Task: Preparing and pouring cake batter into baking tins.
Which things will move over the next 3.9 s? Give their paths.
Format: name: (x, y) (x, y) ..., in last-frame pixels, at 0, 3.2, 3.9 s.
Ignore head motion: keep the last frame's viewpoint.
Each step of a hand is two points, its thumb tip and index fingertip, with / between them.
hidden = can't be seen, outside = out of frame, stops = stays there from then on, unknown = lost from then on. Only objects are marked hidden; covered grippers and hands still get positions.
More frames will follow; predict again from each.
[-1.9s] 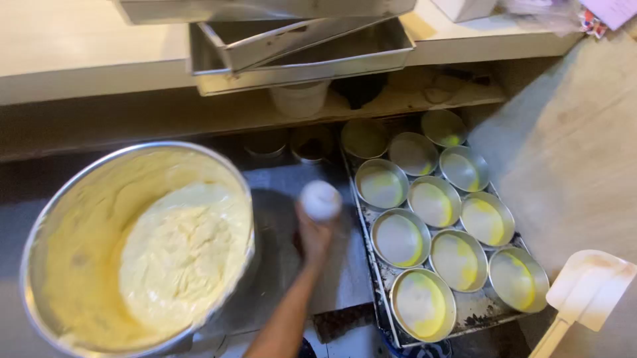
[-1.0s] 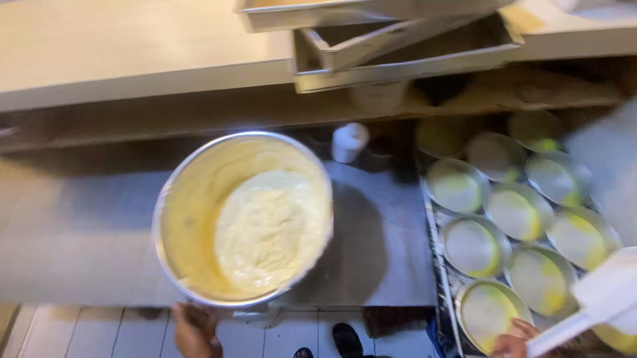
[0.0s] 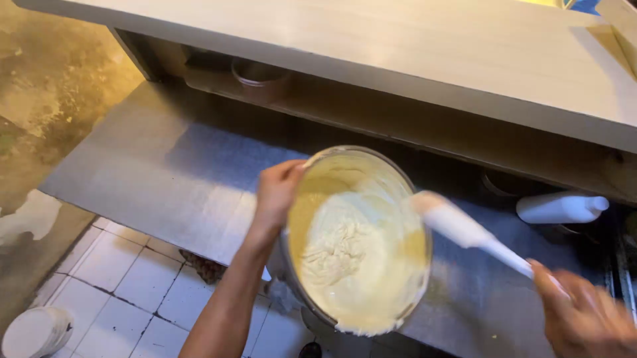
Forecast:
large steel mixing bowl: (353, 241) (230, 190) hidden
white spatula: (493, 247) outside outside
left hand: (302, 168)/(310, 163) (154, 167)/(156, 154) unknown
right hand: (536, 287)/(530, 266) outside outside

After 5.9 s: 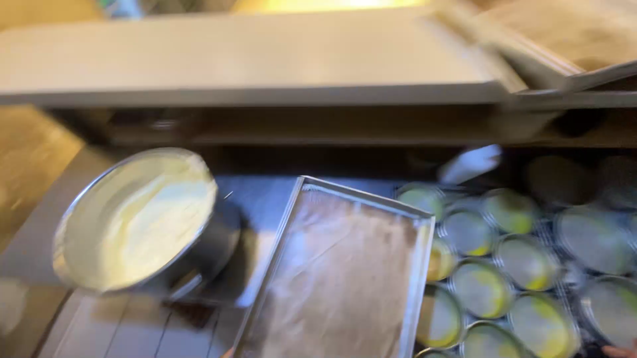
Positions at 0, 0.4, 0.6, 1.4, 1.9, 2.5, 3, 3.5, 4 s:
large steel mixing bowl: (144, 224) (144, 224) (144, 224) (195, 243) (199, 248) (206, 248) (208, 247) (212, 242) (218, 239)
white spatula: hidden hidden hidden (477, 261) (225, 196) (271, 187) (277, 183) (335, 202) (361, 240)
rectangular lined baking pan: (338, 283) (300, 277) (297, 282) stops
left hand: (243, 346)/(254, 329) (241, 342)/(252, 328) (215, 343)/(226, 344) (147, 231)/(134, 229) (176, 212)/(175, 197) (199, 207)/(202, 192) (203, 205)/(205, 191) (196, 198)/(197, 185) (201, 194)/(202, 182)

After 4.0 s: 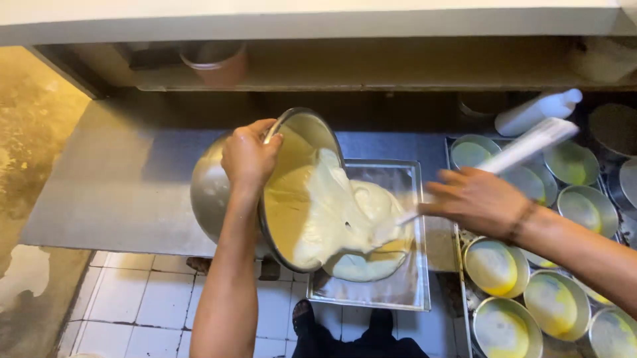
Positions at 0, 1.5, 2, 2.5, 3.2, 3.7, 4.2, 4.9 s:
large steel mixing bowl: (279, 191) (257, 174) (263, 190) (253, 177) (247, 184) (278, 194) (227, 185) (170, 192)
white spatula: (458, 187) (371, 247) (451, 157) (400, 201) (357, 214) (329, 275) (396, 220) (418, 251)
left hand: (277, 140)/(275, 127) (206, 142)/(197, 125) (203, 159)/(197, 139) (193, 140)/(184, 122) (173, 139)/(172, 122) (241, 143)/(243, 126) (160, 145)/(159, 125) (86, 216)/(67, 209)
right hand: (443, 207)/(431, 211) (389, 260)/(360, 237) (436, 156)/(429, 145) (398, 205)/(393, 205) (373, 227)/(365, 209) (346, 283)/(341, 276) (420, 241)/(408, 222) (430, 252)/(422, 243)

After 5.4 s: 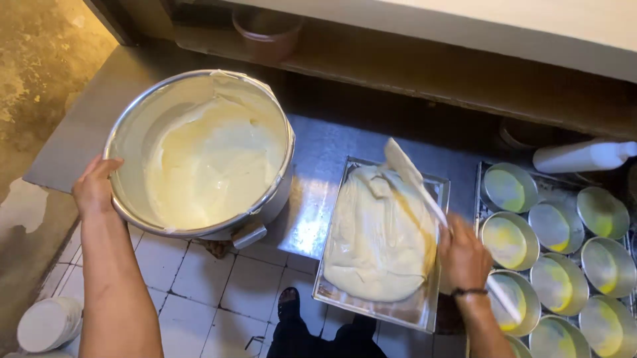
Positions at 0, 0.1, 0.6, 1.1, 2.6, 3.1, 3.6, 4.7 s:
large steel mixing bowl: (201, 155) (200, 154) (201, 159) (194, 153) hidden hidden (185, 149) (190, 146)
white spatula: (440, 217) (433, 231) (404, 217) (459, 281) (431, 247) (456, 237) (456, 279) (412, 303)
right hand: (445, 229)/(451, 218) (435, 239)/(441, 226) (403, 217)/(406, 210) (464, 295)/(469, 282) (427, 242)/(432, 245) (454, 249)/(459, 247) (458, 298)/(459, 288) (426, 318)/(423, 303)

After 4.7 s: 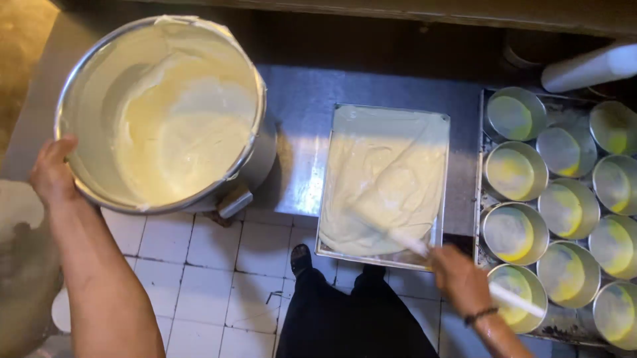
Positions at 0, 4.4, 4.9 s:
white spatula: (423, 249) (401, 186) (409, 188)
right hand: (438, 262)/(434, 247) (400, 191)/(404, 190) (408, 187)/(412, 185)

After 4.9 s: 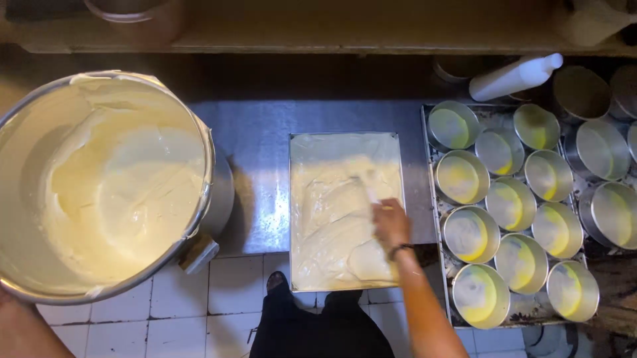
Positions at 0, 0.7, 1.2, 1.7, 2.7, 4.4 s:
large steel mixing bowl: hidden (108, 179) (104, 181) (101, 182) (198, 173) (184, 152)
white spatula: (378, 207) (379, 261) (374, 180) (410, 263) (374, 209) hidden
rectangular lined baking pan: (346, 211) (346, 211) (346, 211) (346, 211) (346, 211) (403, 237)
right hand: (377, 206)/(380, 203) (386, 270)/(389, 257) (381, 186)/(381, 185) (419, 267)/(410, 269) (398, 220)/(374, 203) unknown

